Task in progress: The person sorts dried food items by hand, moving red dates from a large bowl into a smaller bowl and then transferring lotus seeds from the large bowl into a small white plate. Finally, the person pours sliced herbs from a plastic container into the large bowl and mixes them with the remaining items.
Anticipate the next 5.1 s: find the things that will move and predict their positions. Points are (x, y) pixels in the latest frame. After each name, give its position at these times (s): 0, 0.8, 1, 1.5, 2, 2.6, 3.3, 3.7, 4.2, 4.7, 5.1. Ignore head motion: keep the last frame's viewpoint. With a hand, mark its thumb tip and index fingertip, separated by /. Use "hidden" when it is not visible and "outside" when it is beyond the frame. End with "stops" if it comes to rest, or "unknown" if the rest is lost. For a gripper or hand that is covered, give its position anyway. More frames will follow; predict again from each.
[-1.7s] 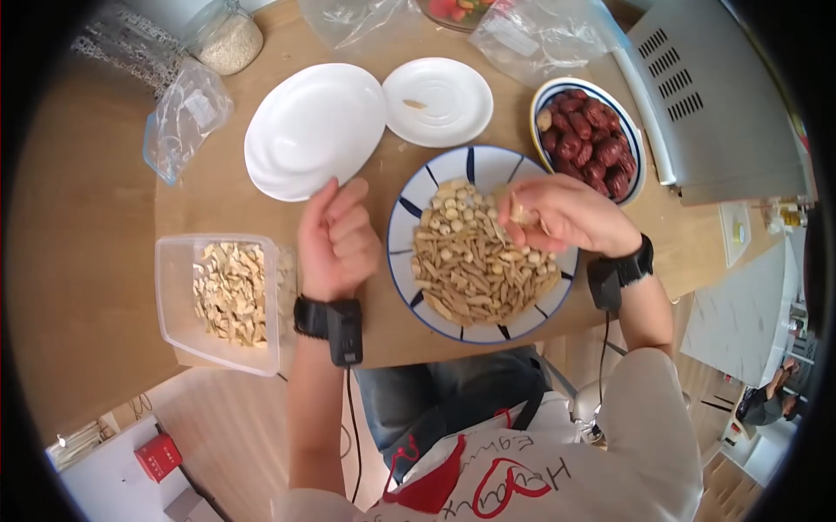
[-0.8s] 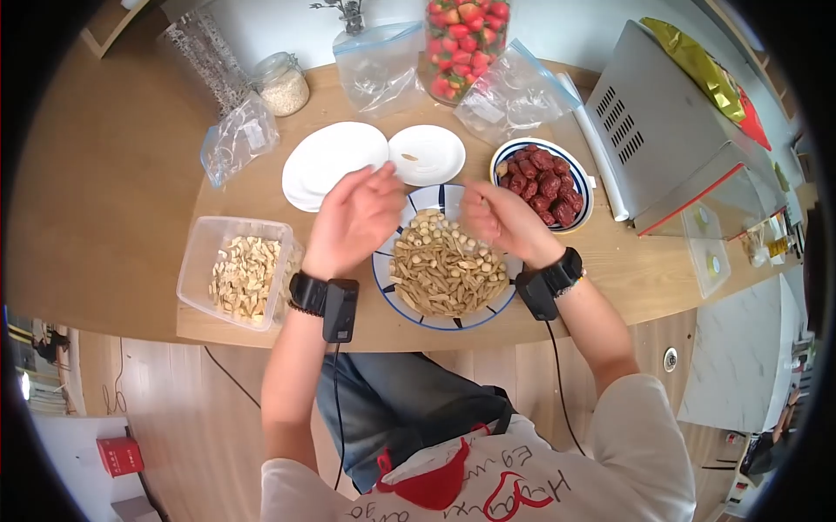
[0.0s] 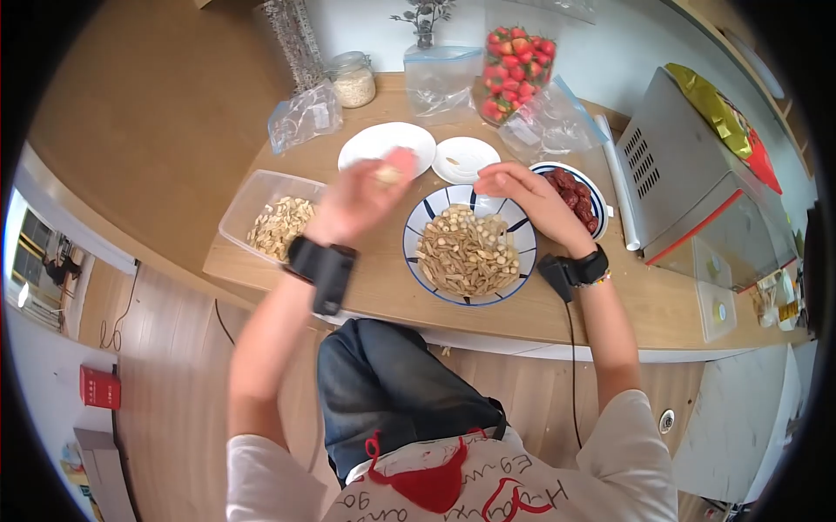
few white lotus seeds: hidden hidden hidden hidden hidden (484, 222) (477, 219) (474, 219) (465, 212) (449, 175) (456, 164)
left hand: (377, 163)/(400, 154) (370, 184)/(387, 178) (422, 228)/(439, 213) (439, 178)/(453, 179) (463, 219)/(469, 205) (482, 220)/(472, 212) (477, 198)/(486, 203) (476, 200)/(484, 201) (460, 196)/(473, 196) (448, 166)/(458, 161) (469, 146)/(470, 149)
right hand: (501, 176)/(483, 176) (493, 232)/(489, 225) (491, 253)/(486, 234) (492, 256)/(488, 245) (494, 238)/(482, 217) (488, 240)/(482, 216) (491, 222)/(489, 214) (493, 220)/(488, 214) (493, 220)/(480, 200) (502, 202)/(490, 192) (506, 203)/(493, 194)

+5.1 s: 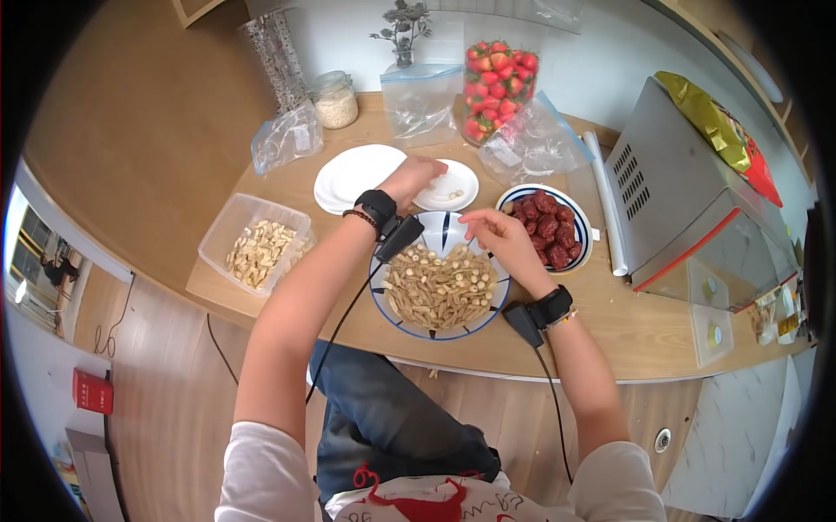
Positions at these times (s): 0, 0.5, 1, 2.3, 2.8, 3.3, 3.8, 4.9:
left hand: (443, 170)/(445, 173) (429, 184)/(424, 181) (373, 160)/(368, 157) (432, 251)/(445, 242) (422, 241)/(438, 233) (416, 243)/(429, 241) (422, 250)/(435, 246) (359, 177)/(365, 176)

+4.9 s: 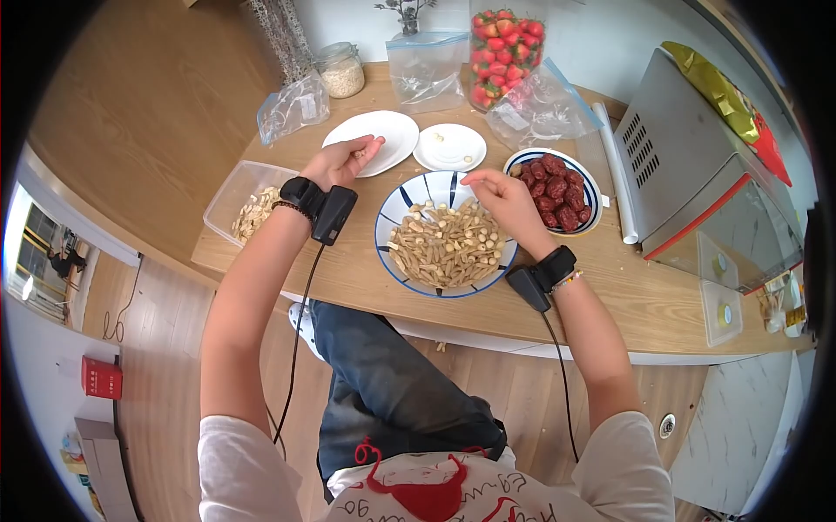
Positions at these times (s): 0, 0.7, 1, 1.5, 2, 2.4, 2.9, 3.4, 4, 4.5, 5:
pinch of pale herb slices: hidden hidden hidden hidden hidden hidden (437, 192) hidden hidden hidden (487, 225)
left hand: (365, 138)/(372, 138) (246, 182)/(260, 169) (281, 162)/(294, 142) (429, 130)/(429, 140) (431, 199)/(441, 185) (459, 261)/(472, 229) (449, 204)/(451, 205) (454, 191)/(447, 190) (462, 209)/(463, 203) (499, 217)/(500, 207) (485, 238)/(489, 223)
right hand: (475, 188)/(467, 184) (475, 188)/(467, 184) (475, 187)/(467, 185) (476, 188)/(469, 184) (476, 188)/(469, 183) (477, 187)/(469, 182) (476, 188)/(469, 183) (476, 188)/(467, 185) (482, 180)/(472, 178) (514, 157)/(504, 150) (500, 166)/(489, 161)

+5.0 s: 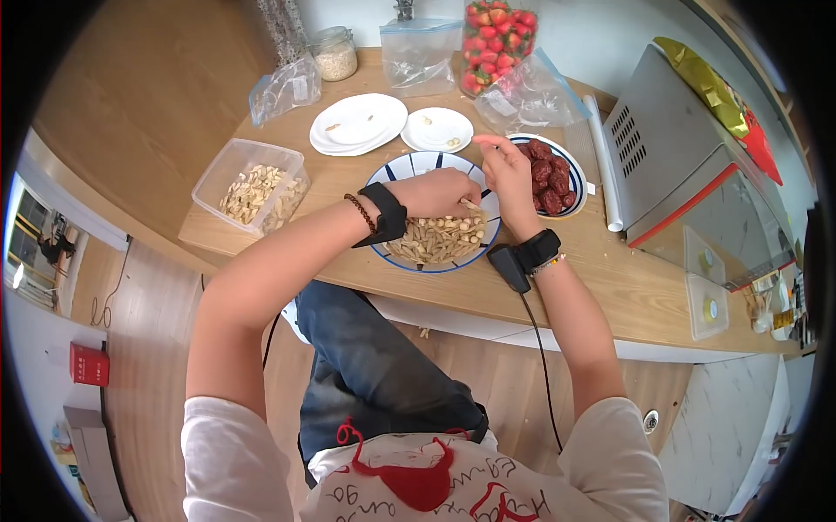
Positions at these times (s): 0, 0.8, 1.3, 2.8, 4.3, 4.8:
pinch of pale herb slices: (470, 205) (478, 197) (476, 207) (268, 130) hidden hidden
left hand: (468, 217)/(472, 203) (478, 211)/(475, 201) (474, 217)/(473, 205) (266, 140)/(266, 140) (415, 252)/(419, 241) (421, 252)/(428, 245)

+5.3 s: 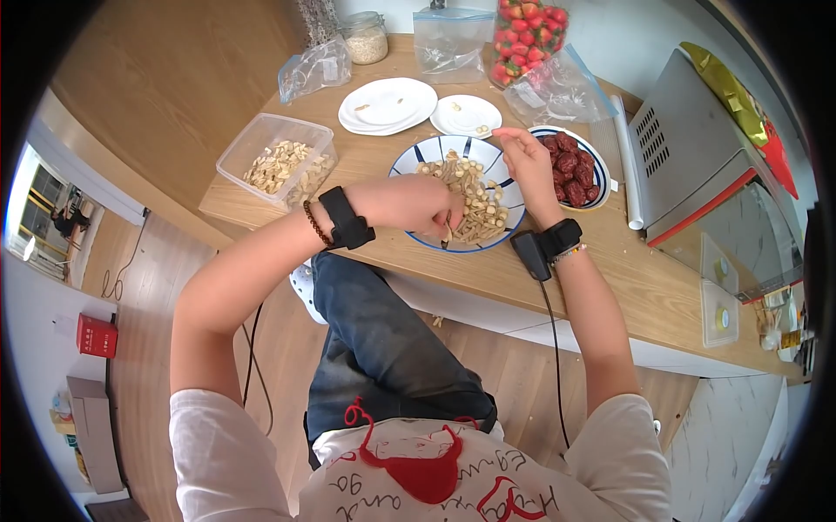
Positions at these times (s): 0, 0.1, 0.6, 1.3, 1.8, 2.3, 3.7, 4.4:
pinch of pale herb slices: (448, 232) (447, 233) (443, 232) (337, 177) (273, 147) hidden hidden hidden
left hand: (443, 234)/(442, 227) (440, 236)/(441, 229) (436, 224)/(439, 222) (436, 207)/(441, 203) (274, 150)/(275, 144) (396, 190)/(402, 175) (312, 133)/(315, 130) (421, 224)/(438, 220)

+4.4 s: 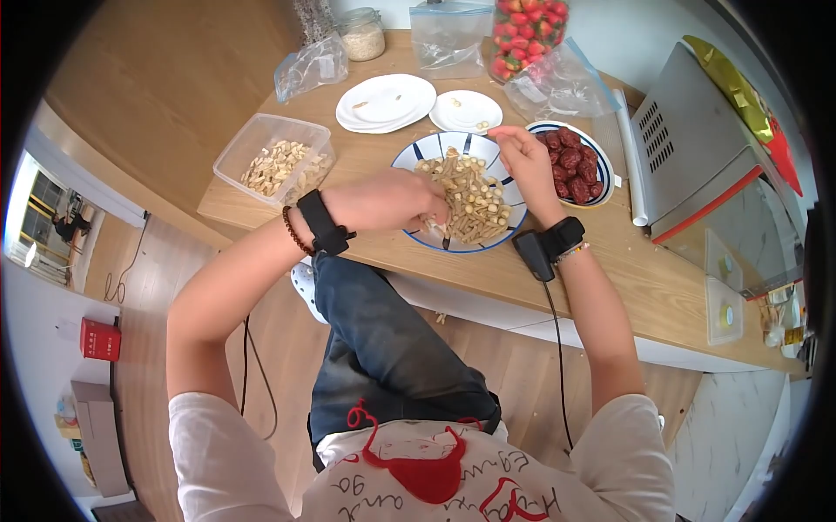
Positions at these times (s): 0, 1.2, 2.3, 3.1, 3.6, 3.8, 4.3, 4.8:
pale herb slice: hidden hidden (418, 216) (431, 193) (258, 145) hidden hidden hidden
left hand: (422, 224)/(438, 220) (415, 224)/(428, 215) (420, 214)/(429, 206) (422, 191)/(425, 182) (260, 149)/(258, 140) (317, 157)/(322, 141) (427, 215)/(442, 210) (427, 216)/(427, 211)

